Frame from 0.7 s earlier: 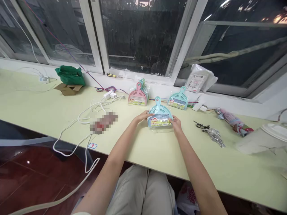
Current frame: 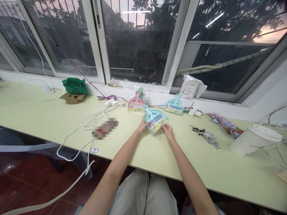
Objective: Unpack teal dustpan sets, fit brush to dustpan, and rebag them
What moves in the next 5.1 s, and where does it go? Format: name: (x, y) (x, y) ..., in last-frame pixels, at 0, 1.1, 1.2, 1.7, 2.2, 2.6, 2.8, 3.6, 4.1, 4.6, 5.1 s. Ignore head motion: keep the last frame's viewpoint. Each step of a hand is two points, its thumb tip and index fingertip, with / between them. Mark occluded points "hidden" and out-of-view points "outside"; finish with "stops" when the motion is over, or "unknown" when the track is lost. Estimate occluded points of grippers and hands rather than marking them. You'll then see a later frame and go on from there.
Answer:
teal dustpan: (155, 118) (164, 119) (160, 119) (159, 120) (159, 125) (159, 129) (156, 132) (152, 121) (151, 129) (168, 136) (166, 134)
small teal brush with blue bristles: (155, 116) (163, 118) (160, 118) (158, 119) (158, 125) (158, 129) (159, 129) (167, 132) (172, 136) (165, 135) (165, 133)
colorful label card: (158, 124) (166, 125) (163, 124) (161, 126) (190, 131) stops
clear plastic bag: (156, 119) (127, 112) (111, 116) stops
left hand: (152, 122)/(149, 114) (133, 112)/(130, 112) (132, 113)/(124, 113) (144, 115)/(146, 117) unknown
right hand: (161, 124)/(162, 125) (167, 124)/(170, 123) (164, 124)/(167, 123) (162, 124)/(164, 123) (177, 122)/(172, 127) (161, 124)/(161, 124) (164, 123)/(163, 126) (172, 123)/(170, 127) (169, 130)/(172, 132) (162, 130)/(162, 129) (159, 131)/(159, 130)

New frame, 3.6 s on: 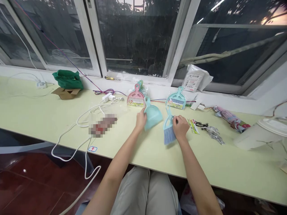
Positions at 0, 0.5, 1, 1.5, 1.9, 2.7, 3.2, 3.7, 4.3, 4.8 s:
teal dustpan: (153, 116) (152, 124) (170, 132) (168, 129) (168, 130) (150, 114) (151, 114) (154, 114) (157, 115) (164, 115)
small teal brush with blue bristles: (169, 128) (174, 132) (167, 131) (167, 129) (166, 131) (150, 113) (151, 114) (153, 114) (156, 113) (163, 113)
colorful label card: (193, 126) (193, 126) (193, 126) (193, 126) (193, 126) (165, 121) (165, 123) (160, 119) (161, 118) (167, 118)
left hand: (147, 114)/(148, 108) (143, 117)/(141, 118) (159, 126)/(157, 129) (157, 126)/(160, 127) (158, 123)/(162, 120) (147, 113)/(144, 111) (148, 114)/(146, 112) unknown
right hand: (175, 118)/(173, 122) (171, 126)/(174, 127) (163, 125)/(163, 125) (160, 126)/(160, 125) (162, 125)/(162, 124) (175, 127)/(168, 123) (164, 123)/(166, 121) (161, 118)/(161, 113) (162, 119)/(166, 116) (168, 120)/(172, 117)

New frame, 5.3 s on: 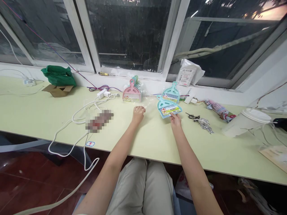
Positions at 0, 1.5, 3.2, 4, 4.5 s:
teal dustpan: (168, 107) (155, 109) (158, 106) (155, 112) (161, 109)
small teal brush with blue bristles: (167, 106) (154, 107) (157, 104) (155, 110) (161, 108)
colorful label card: (170, 110) (157, 112) (160, 110) (156, 117) (160, 115)
clear plastic bag: (141, 104) (142, 99) (159, 107) (155, 114) (161, 111)
left hand: (142, 112)/(145, 113) (145, 107)/(144, 106) unknown
right hand: (170, 113)/(173, 111) (158, 115)/(159, 112) (162, 111)/(163, 111) (165, 114)/(166, 115) (167, 114)/(170, 110)

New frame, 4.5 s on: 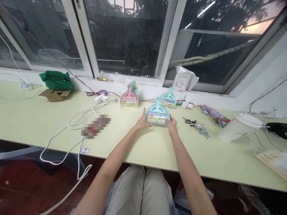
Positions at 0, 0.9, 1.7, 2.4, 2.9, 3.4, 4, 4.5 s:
teal dustpan: (158, 113) (142, 111) (128, 98) stops
small teal brush with blue bristles: (158, 112) (142, 110) (128, 97) stops
colorful label card: (157, 119) (141, 117) (128, 104) stops
clear plastic bag: (158, 115) (142, 112) (128, 100) stops
teal dustpan: (169, 99) (169, 99) (169, 99) (169, 99) (167, 101) (145, 118) (144, 120) (146, 117)
small teal brush with blue bristles: (169, 97) (169, 97) (169, 97) (169, 97) (168, 99) (144, 115) (143, 119) (145, 116)
colorful label card: (168, 104) (168, 104) (168, 104) (168, 104) (164, 105) (145, 123) (146, 126) (151, 123)
clear plastic bag: (169, 100) (169, 100) (169, 100) (169, 100) (167, 102) (144, 119) (143, 122) (146, 119)
left hand: (154, 124)/(143, 108) (133, 113)/(132, 110) (121, 103)/(119, 99) (132, 107)/(131, 105) (130, 104)/(128, 101) unknown
right hand: (164, 118)/(167, 114) (149, 116)/(153, 115) (135, 103)/(136, 96) (171, 105)/(178, 104) (170, 108)/(173, 108) (156, 119)/(157, 116) (148, 122)/(148, 124) (152, 119)/(155, 119)

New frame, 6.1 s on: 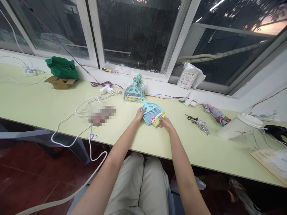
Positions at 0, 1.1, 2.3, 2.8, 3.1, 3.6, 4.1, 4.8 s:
teal dustpan: (152, 113) (147, 108) (164, 122) (162, 121) (161, 116) (148, 108) (146, 108) (152, 108)
small teal brush with blue bristles: (151, 113) hidden (161, 121) (160, 121) (160, 115) (148, 108) (146, 108) (150, 107)
colorful label card: (158, 119) (183, 118) (183, 118) (183, 118) (183, 118) (157, 117) (163, 114) (157, 110)
left hand: (147, 108)/(145, 109) (140, 105)/(140, 103) (153, 118)/(155, 116) (153, 118)/(155, 118) (158, 113)/(156, 108) (144, 105)/(143, 105) (144, 108)/(142, 106) (151, 113)/(148, 107)

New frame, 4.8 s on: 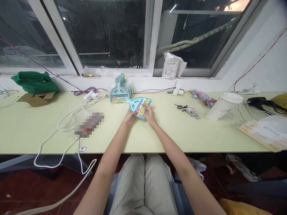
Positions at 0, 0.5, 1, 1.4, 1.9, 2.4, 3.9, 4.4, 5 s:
teal dustpan: (140, 106) (144, 107) (148, 105) (161, 104) (157, 104) (159, 103) (142, 106) (144, 104) (147, 106)
small teal brush with blue bristles: (138, 105) (143, 106) (147, 104) (160, 102) (156, 103) (157, 102) (141, 104) (143, 102) (147, 104)
colorful label card: (143, 108) (148, 109) (151, 108) (164, 108) (160, 107) (161, 106) (145, 109) (147, 107) (150, 110)
clear plastic bag: (86, 117) (86, 117) (86, 115) (136, 117) (127, 127) (140, 111) (130, 101) (141, 101) (147, 105)
left hand: (139, 112)/(136, 106) (130, 110)/(126, 106) (99, 111)/(103, 111) (120, 111)/(127, 111) (119, 136)/(122, 125) (131, 110)/(134, 110) (131, 102)/(129, 102) (143, 108)/(138, 103) (145, 109)/(140, 102)
right hand: (144, 110)/(144, 103) (148, 110)/(149, 108) (152, 110)/(153, 107) (162, 108)/(164, 107) (159, 109)/(161, 106) (160, 108)/(162, 106) (145, 110)/(147, 109) (146, 109)/(148, 108) (155, 106)/(156, 106)

